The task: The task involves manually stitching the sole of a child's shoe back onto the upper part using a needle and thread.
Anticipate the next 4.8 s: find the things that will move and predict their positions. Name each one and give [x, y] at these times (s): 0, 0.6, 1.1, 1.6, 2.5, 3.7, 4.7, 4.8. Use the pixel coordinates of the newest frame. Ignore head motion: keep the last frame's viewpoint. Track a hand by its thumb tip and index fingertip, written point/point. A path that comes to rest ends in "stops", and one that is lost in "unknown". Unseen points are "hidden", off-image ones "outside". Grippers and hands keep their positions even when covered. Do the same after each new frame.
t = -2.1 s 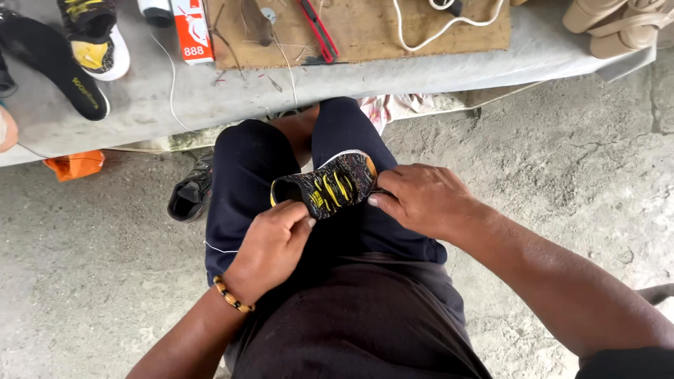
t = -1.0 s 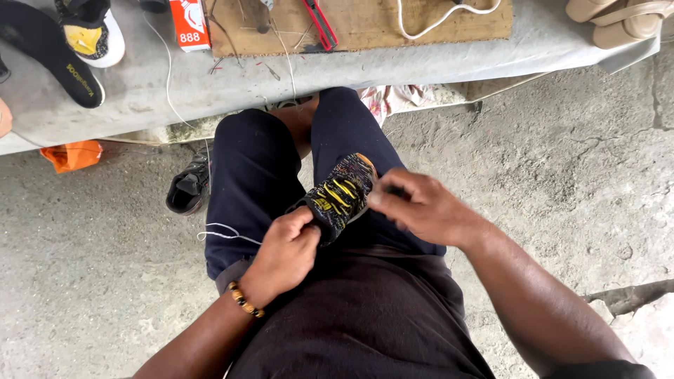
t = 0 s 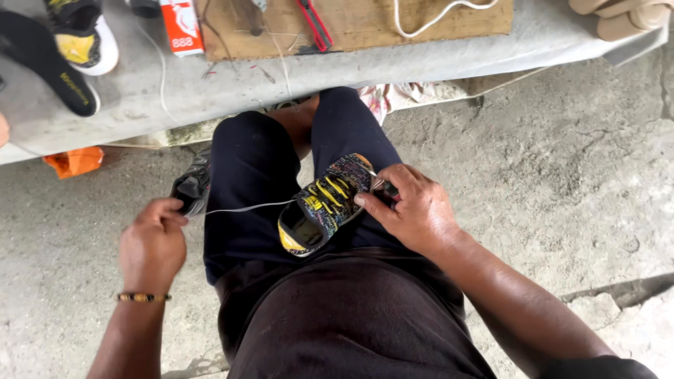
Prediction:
child's black knit sneaker with yellow laces: [324, 205] [330, 203] [330, 204] [328, 204] [324, 202] [338, 209] [362, 239] [366, 240]
dark-handled stitching awl: [385, 187] [407, 192] [411, 200] [402, 196] [386, 189] [403, 186] [403, 212] [407, 218]
white stitching thread: [247, 208] [242, 199] [240, 202] [233, 209] [271, 209] [223, 208] stops
left hand: [165, 221]/[183, 211] [296, 225]/[290, 190] [297, 226]/[289, 197] [298, 226]/[288, 203] [246, 218]/[218, 242] [337, 235]/[348, 187] [367, 273]/[370, 229] [370, 274]/[374, 227]
right hand: [358, 196]/[378, 179] [398, 197]/[389, 183] [409, 205]/[402, 194] [444, 183]/[428, 157] [358, 193]/[389, 193] [383, 189]/[383, 152] [394, 221]/[372, 194] [391, 238]/[378, 196]

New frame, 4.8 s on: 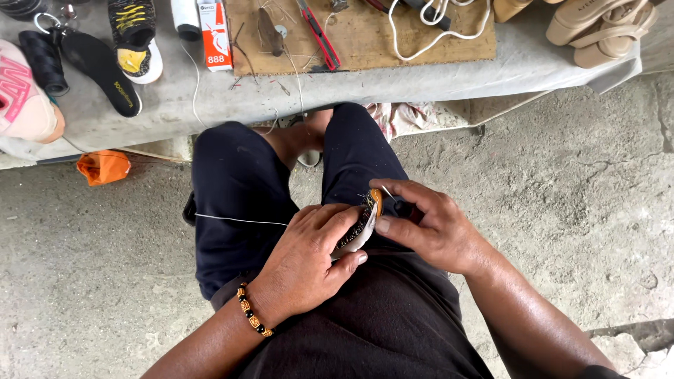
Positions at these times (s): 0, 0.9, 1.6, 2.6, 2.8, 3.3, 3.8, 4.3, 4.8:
child's black knit sneaker with yellow laces: [359, 224] [328, 212] [323, 203] [323, 194] [309, 197] [322, 200] [326, 209] [312, 215] [320, 209]
dark-handled stitching awl: [396, 204] [379, 205] [400, 182] [399, 200] [381, 204] [402, 172] [376, 178] [355, 193] [342, 184]
left hand: [362, 256]/[367, 212] [333, 198]/[330, 170] [319, 183]/[332, 168] [305, 190]/[321, 175] [300, 193]/[311, 185] [292, 196]/[314, 192] [301, 206]/[297, 181] [293, 217]/[310, 220] [305, 231]/[321, 218]
right hand: [382, 220]/[372, 185] [361, 214]/[354, 184] [385, 188]/[387, 203] [378, 197]/[373, 191] [380, 203]/[364, 202] [383, 173]/[380, 142] [367, 187]/[361, 166] [339, 202]/[331, 184] [348, 180]/[334, 165]

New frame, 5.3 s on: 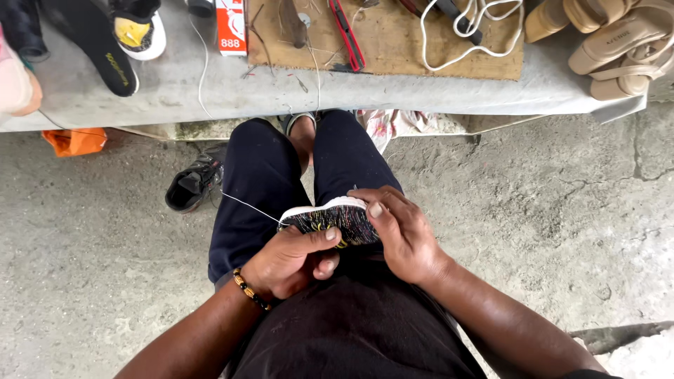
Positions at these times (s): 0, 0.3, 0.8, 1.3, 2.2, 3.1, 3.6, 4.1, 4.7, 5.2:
child's black knit sneaker with yellow laces: [331, 223] [331, 227] [330, 217] [338, 218] [333, 216] [330, 212] [330, 213] [330, 209] stops
dark-handled stitching awl: [356, 192] [355, 193] hidden hidden [390, 190] [377, 182] [375, 180] [371, 178] [360, 182] [373, 184]
left hand: [339, 235]/[349, 234] [340, 255]/[343, 250] [289, 239]/[291, 230] [312, 208]/[353, 199] [326, 181]/[341, 174] [329, 178]/[345, 165] [335, 181]/[343, 165] [332, 176]/[348, 164] [335, 170]/[348, 167] [331, 171]/[345, 169]
right hand: [375, 202]/[350, 188] [384, 204]/[350, 195] [369, 172]/[345, 181] [369, 185]/[365, 217] [404, 205]/[385, 190] [377, 186]/[360, 170] [383, 183]/[363, 172] [375, 177]/[364, 177] [363, 184]/[364, 181] [357, 178]/[357, 178]

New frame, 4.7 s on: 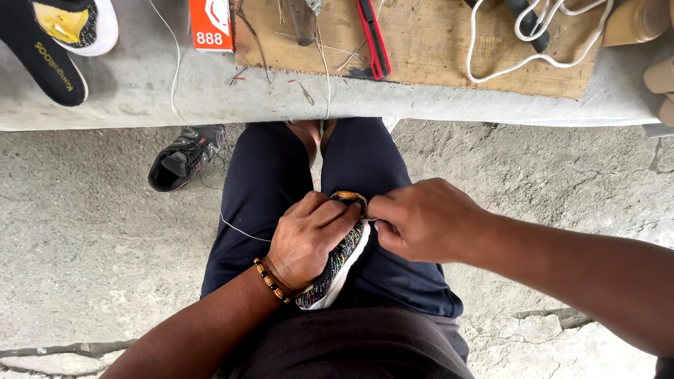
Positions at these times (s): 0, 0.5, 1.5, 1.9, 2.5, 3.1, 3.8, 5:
child's black knit sneaker with yellow laces: [337, 253] [334, 254] [350, 243] [355, 250] [358, 242] [359, 250] [354, 228] [353, 236]
dark-handled stitching awl: [375, 221] [390, 226] [421, 236] [423, 252] [419, 249] [415, 255] [447, 239] [430, 231]
white stitching thread: [243, 233] [243, 233] [273, 252] [214, 288] [214, 278] [218, 280] [231, 271] [262, 226]
left hand: [349, 223]/[363, 211] [343, 221]/[359, 212] [229, 296]/[232, 284] [308, 287]/[326, 270] [345, 290]/[343, 293] [356, 291]/[338, 304] [328, 249]/[327, 237] [221, 247]/[221, 223]
right hand: [379, 226]/[379, 220] [372, 219]/[372, 217] [417, 248]/[418, 228] [420, 264]/[421, 245] [413, 257]/[425, 259] [407, 263]/[432, 263] [409, 239]/[452, 237] [410, 237]/[416, 218]

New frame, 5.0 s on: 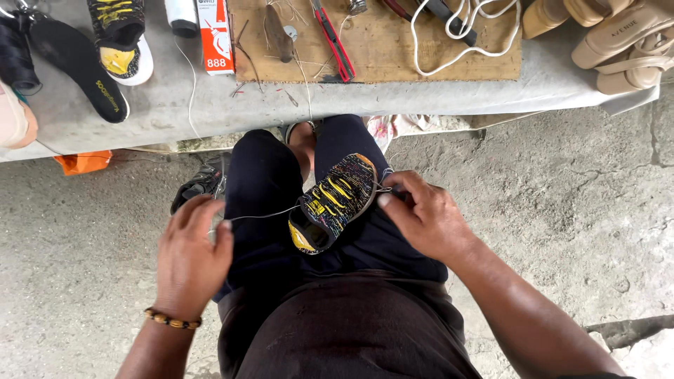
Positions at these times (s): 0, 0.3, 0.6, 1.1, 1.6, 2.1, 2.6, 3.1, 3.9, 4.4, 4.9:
child's black knit sneaker with yellow laces: [333, 203] [334, 202] [334, 202] [327, 221] [341, 210] stops
dark-handled stitching awl: [398, 192] [405, 193] [407, 192] [514, 182] [428, 198] [412, 214] [399, 214] [421, 233] [431, 143] [434, 146] [411, 174]
white stitching thread: [261, 215] [236, 215] [236, 213] [232, 213] [263, 219] [266, 220] [280, 220] [284, 200] [271, 206] [263, 191] [278, 189]
left hand: [224, 223]/[223, 202] [301, 227]/[297, 193] [310, 219]/[302, 180] [293, 217]/[307, 204] [239, 157]/[248, 147] [266, 126]/[271, 122] [310, 127]/[310, 98] [300, 97]/[302, 97] [324, 35]/[330, 35] [267, 54]/[269, 54] outside
right hand: [381, 198]/[385, 182] [399, 196]/[392, 184] [403, 194]/[397, 184] [529, 171]/[506, 171] [405, 202]/[405, 204] [388, 218]/[387, 214] [384, 218]/[374, 208] [406, 235]/[403, 240] [402, 123]/[394, 131] [417, 139]/[409, 140] [399, 167]/[390, 167]

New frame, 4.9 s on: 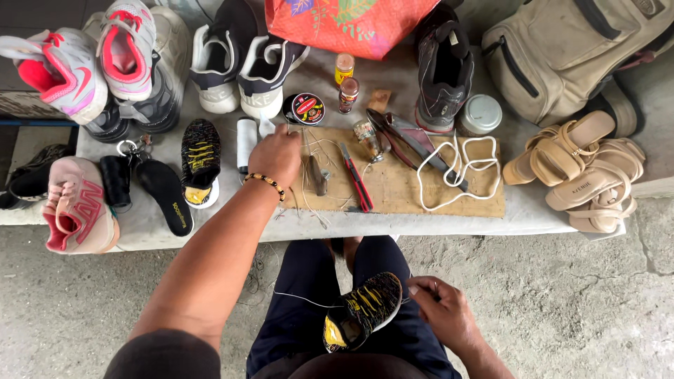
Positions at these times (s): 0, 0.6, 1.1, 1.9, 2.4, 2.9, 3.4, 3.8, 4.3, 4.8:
child's black knit sneaker with yellow laces: [363, 311] [363, 311] [363, 311] [363, 311] [363, 311] [363, 311] [358, 321] [356, 315] [350, 320] [335, 326]
dark-handled stitching awl: [423, 297] [422, 293] [444, 314] [451, 341] [432, 342] [432, 347] [447, 342] [430, 325] [414, 324] [391, 320]
white stitching thread: [305, 299] [309, 296] [308, 367] [415, 320] [412, 319] [417, 316] [411, 307] [401, 300] [388, 297] [366, 300]
left hand: [286, 147]/[292, 148] [300, 117]/[301, 123] [370, 218]/[378, 217] [391, 315]/[391, 321] [397, 330]/[391, 331] [406, 337]/[398, 338] [403, 309]/[401, 303] [394, 319]/[386, 267] [383, 327]/[383, 277] [361, 316]/[361, 313]
right hand: [412, 290]/[405, 288] [415, 286]/[406, 282] [425, 310]/[419, 298] [428, 336]/[427, 312] [412, 339]/[408, 329] [412, 345]/[407, 341] [435, 338]/[430, 334] [416, 319]/[411, 321] [395, 316]/[392, 314] [375, 326]/[373, 310]

